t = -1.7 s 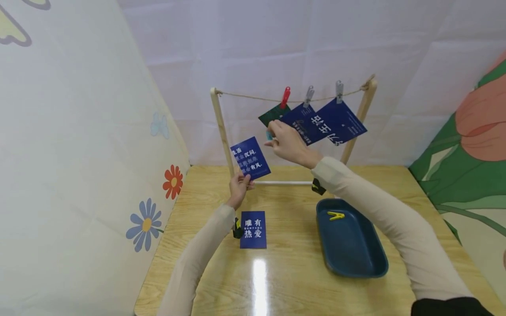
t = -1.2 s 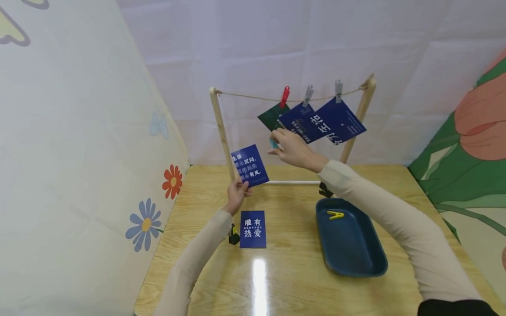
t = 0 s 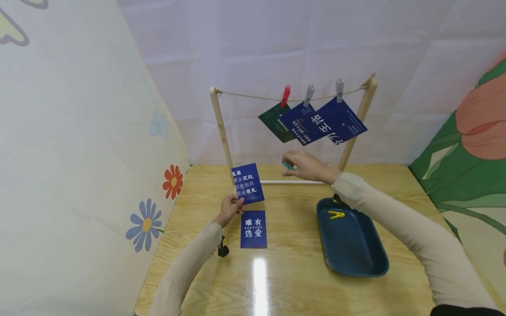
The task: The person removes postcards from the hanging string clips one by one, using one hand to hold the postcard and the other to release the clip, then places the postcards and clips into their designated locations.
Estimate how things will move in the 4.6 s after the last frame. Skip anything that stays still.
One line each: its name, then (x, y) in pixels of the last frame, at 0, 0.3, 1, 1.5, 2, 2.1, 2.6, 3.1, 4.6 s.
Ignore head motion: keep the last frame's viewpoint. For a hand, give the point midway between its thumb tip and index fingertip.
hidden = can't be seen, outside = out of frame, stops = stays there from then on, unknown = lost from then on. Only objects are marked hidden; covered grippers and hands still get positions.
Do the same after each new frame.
blue postcard with several lines of white text: (247, 183) (248, 189) (253, 204) (253, 215) (252, 223) (253, 224) (253, 228) stops
teal clothespin: (288, 166) (294, 172) (310, 188) (322, 203) (327, 214) (329, 216) (334, 226) (336, 226) (340, 225)
left hand: (253, 201) (252, 206) (254, 219) (252, 229) (250, 237) (250, 238) (251, 239) (251, 238) (254, 226)
right hand: (293, 171) (300, 179) (316, 194) (331, 209) (339, 218) (340, 220) (342, 224) (345, 223) (341, 213)

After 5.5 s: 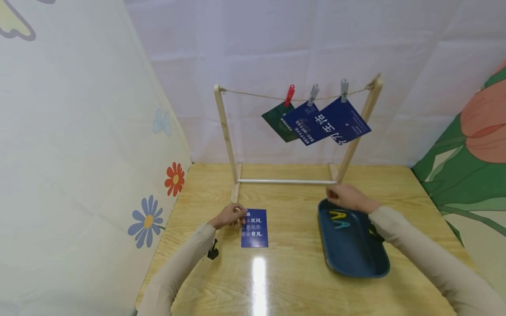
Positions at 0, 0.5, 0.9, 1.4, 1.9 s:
left hand: (257, 213) (260, 201) (266, 193) (270, 185) (272, 170)
right hand: (340, 200) (338, 186) (328, 172) (319, 157) (312, 141)

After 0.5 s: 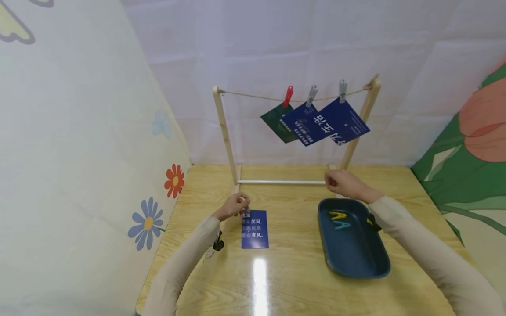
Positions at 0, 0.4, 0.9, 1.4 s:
left hand: (260, 202) (266, 194) (269, 185) (271, 171)
right hand: (338, 186) (327, 173) (318, 158) (311, 141)

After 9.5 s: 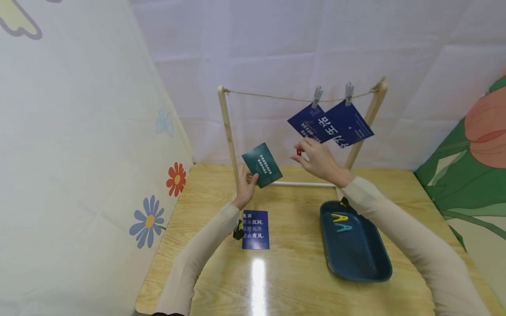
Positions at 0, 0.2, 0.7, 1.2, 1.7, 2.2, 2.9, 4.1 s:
green postcard: (263, 165) (260, 166) (258, 171) (255, 181) (251, 189) (255, 200) (256, 217) (253, 226)
red clothespin: (299, 153) (301, 161) (305, 174) (311, 185) (316, 193) (321, 204) (331, 216) (339, 234)
left hand: (267, 174) (264, 175) (262, 180) (259, 190) (255, 198) (256, 207) (255, 221) (253, 231)
right hand: (304, 154) (305, 163) (309, 178) (316, 191) (322, 200) (328, 210) (338, 219) (352, 237)

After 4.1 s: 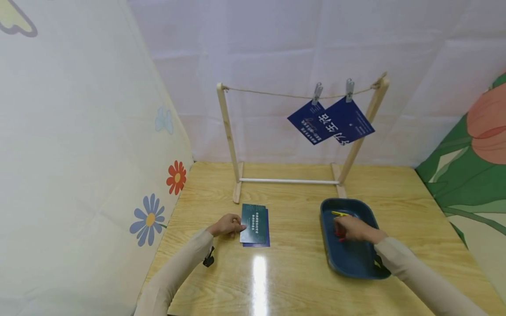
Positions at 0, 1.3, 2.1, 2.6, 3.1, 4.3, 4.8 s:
left hand: (253, 229) (254, 230) (255, 232) (255, 231) (255, 230) (270, 214) (278, 199)
right hand: (352, 235) (354, 232) (356, 233) (354, 234) (353, 232) (349, 218) (348, 187)

